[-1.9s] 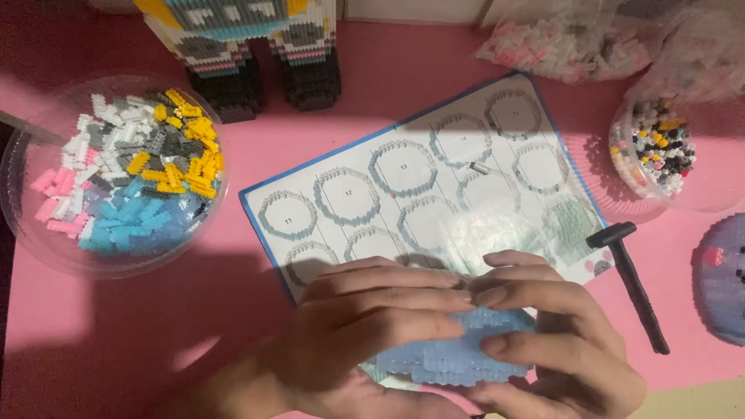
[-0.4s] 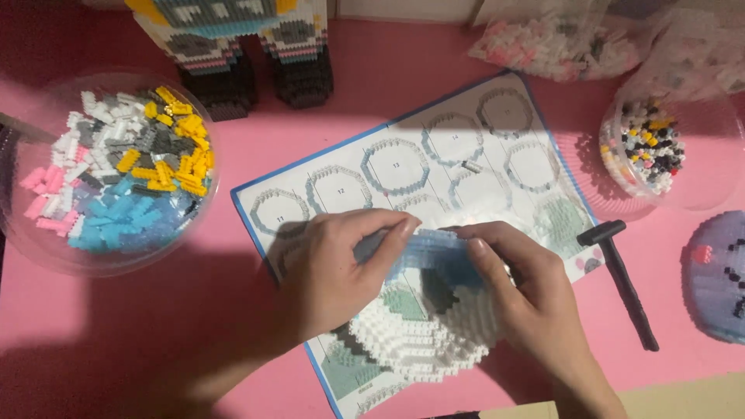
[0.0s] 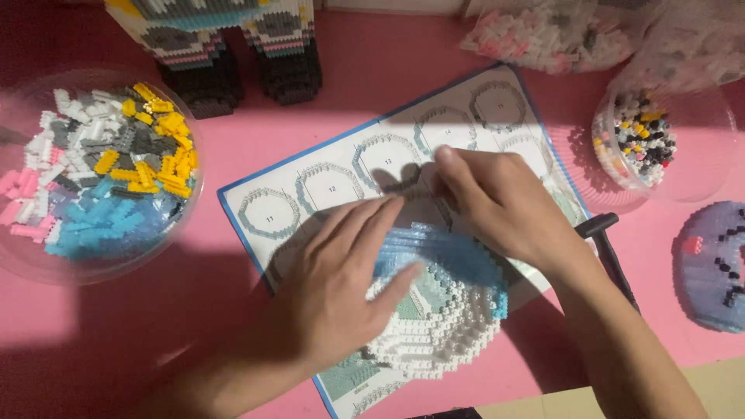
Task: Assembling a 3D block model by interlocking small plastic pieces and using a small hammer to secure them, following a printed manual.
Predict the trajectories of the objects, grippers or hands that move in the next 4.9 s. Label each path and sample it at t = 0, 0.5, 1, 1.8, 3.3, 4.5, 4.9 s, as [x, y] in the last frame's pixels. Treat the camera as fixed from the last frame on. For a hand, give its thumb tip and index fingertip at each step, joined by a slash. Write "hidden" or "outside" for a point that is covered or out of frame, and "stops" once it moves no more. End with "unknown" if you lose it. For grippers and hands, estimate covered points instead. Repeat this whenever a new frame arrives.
blue and white block model: [428, 303] [432, 299] [441, 297] [437, 298] [415, 319] [394, 292] [394, 287]
left hand: [421, 264]/[398, 201] [445, 361]/[415, 219] [443, 347]/[424, 226] [429, 318]/[407, 213] [431, 352]/[433, 288] [390, 335]/[389, 274] [374, 334]/[379, 267]
right hand: [438, 149]/[453, 206] [464, 227]/[502, 251] [450, 240]/[508, 242] [435, 239]/[487, 235] [459, 381]/[471, 314] [417, 353]/[436, 309] [412, 336]/[419, 303]

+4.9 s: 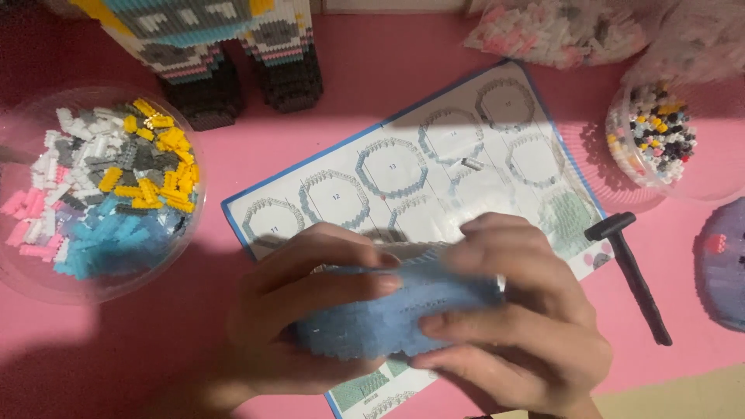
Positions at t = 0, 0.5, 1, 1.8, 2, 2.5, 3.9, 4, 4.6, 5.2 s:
blue and white block model: [402, 305] [391, 309] [426, 338] [428, 348] [427, 351] [422, 347] [423, 350] [420, 350] [408, 351] [458, 373]
left hand: [382, 354]/[385, 286] [399, 379]/[407, 267] [410, 402]/[420, 283] [403, 339]/[417, 277] [402, 341]/[404, 269] [459, 403]/[400, 272] [427, 417]/[437, 331] [431, 412]/[431, 325] [392, 410]/[382, 300] outside/[460, 300]
right hand: [421, 356]/[428, 321] [475, 347]/[472, 305] [484, 401]/[463, 292] [471, 224]/[488, 259] [402, 212]/[417, 232] [397, 213]/[415, 230] [473, 406]/[489, 363] [467, 414]/[478, 363] [462, 367]/[472, 296] outside/[466, 324]

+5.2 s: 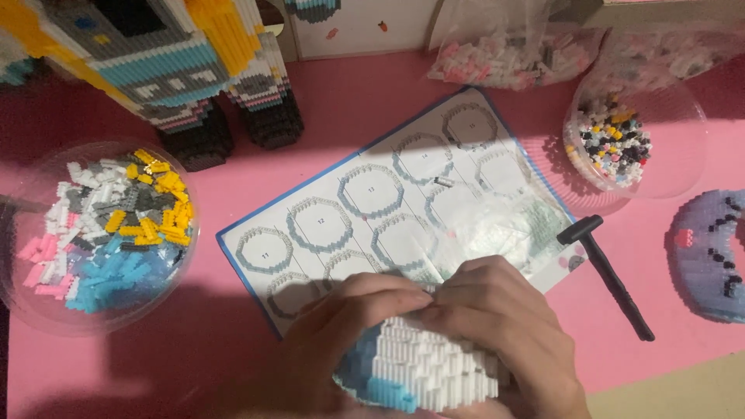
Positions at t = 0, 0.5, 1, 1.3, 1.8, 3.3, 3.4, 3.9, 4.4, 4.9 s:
blue and white block model: [417, 361] [402, 351] [413, 346] [411, 349] [412, 349] [418, 353] [421, 351] [419, 352] [411, 353] [458, 364]
small black hammer: [609, 274] [609, 274] [609, 274] [609, 274] [609, 274] [502, 326] [576, 356] [567, 373] [527, 265] [527, 265]
left hand: [421, 413]/[423, 300] [400, 301]/[399, 284] [457, 405]/[392, 263] [459, 406]/[391, 261] [456, 402]/[391, 259] [446, 388]/[399, 262] [451, 388]/[398, 261] [446, 384]/[395, 263] [413, 318]/[398, 264] [379, 379]/[393, 353]
right hand: [448, 409]/[422, 318] [421, 313]/[420, 311] [420, 217]/[438, 249] [408, 222]/[415, 236] [461, 227]/[464, 267] [547, 361]/[545, 346] [551, 366]/[551, 347] outside/[580, 382] [568, 287]/[585, 271] [512, 408]/[495, 331]

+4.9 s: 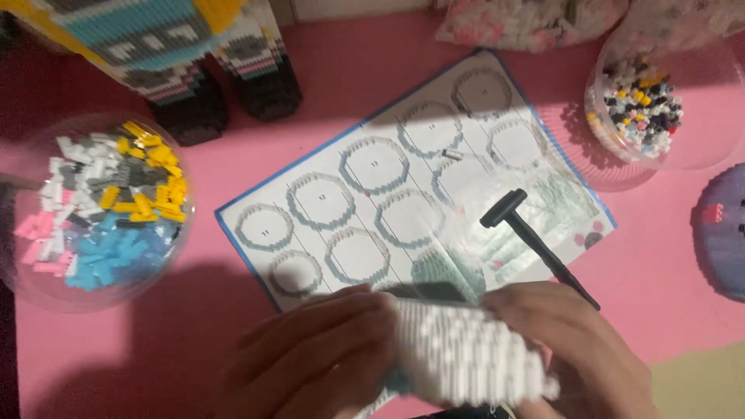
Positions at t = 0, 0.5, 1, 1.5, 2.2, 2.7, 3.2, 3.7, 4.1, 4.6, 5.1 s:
blue and white block model: [460, 351] [473, 387] [436, 378] [420, 389] [423, 363] [440, 362] [431, 342] [418, 329] [416, 323] [419, 328] [426, 332]
small black hammer: [540, 247] [540, 247] [540, 247] [540, 247] [540, 247] [540, 247] [540, 247] [562, 266] [544, 338] [528, 329] [611, 278]
left hand: [373, 368]/[390, 340] outside/[465, 357] outside/[441, 332] outside/[443, 336] [410, 395]/[394, 336] [443, 399]/[435, 316] [408, 297]/[404, 268] [403, 337]/[390, 265] [399, 317]/[385, 260] [398, 318]/[386, 263] [399, 309]/[389, 256]
right hand: [518, 398]/[502, 316] [513, 383]/[497, 347] outside/[488, 381] outside/[439, 379] [490, 391]/[488, 349] [461, 392]/[476, 343] [513, 281]/[500, 261] [596, 300]/[605, 280] [565, 354]/[556, 344] [585, 383]/[587, 348] [653, 329]/[622, 329]

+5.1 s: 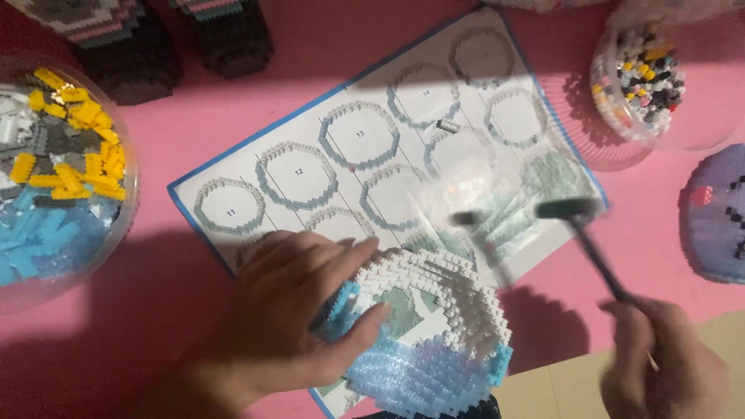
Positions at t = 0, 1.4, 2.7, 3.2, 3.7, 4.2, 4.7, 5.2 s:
blue and white block model: [419, 332] [446, 391] outside outside outside outside outside outside
small black hammer: [600, 262] [555, 240] stops
left hand: [387, 304]/[377, 245] outside/[403, 326] outside/[456, 400] outside/[461, 407] outside/[445, 399] outside/[426, 391] outside/[427, 408] outside
right hand: [638, 313]/[606, 312] outside/[501, 344] outside outside outside outside outside outside

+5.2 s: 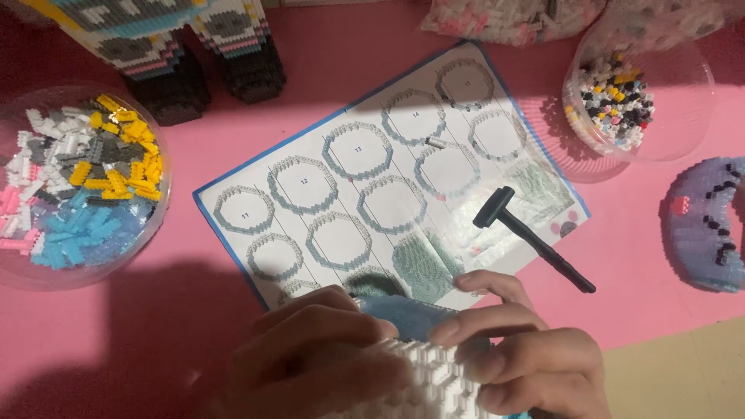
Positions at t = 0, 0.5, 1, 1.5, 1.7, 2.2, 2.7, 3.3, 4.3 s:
blue and white block model: [413, 368] [407, 371] [405, 368] [404, 365] [404, 363] [402, 358] [400, 345] [395, 334] [394, 331]
left hand: [402, 377]/[405, 364] [392, 382]/[398, 359] [395, 369]/[393, 359] [386, 379]/[392, 350] [393, 382]/[394, 349] [407, 414]/[401, 338] outside/[403, 321] outside/[404, 306] [447, 410]/[408, 305]
right hand: [497, 394]/[490, 406] [491, 391]/[494, 412] [500, 393]/[493, 405] [518, 400]/[483, 386] [464, 394]/[454, 390] [453, 412]/[461, 378] [437, 396]/[442, 359] [429, 389]/[431, 342] [422, 374]/[421, 335]

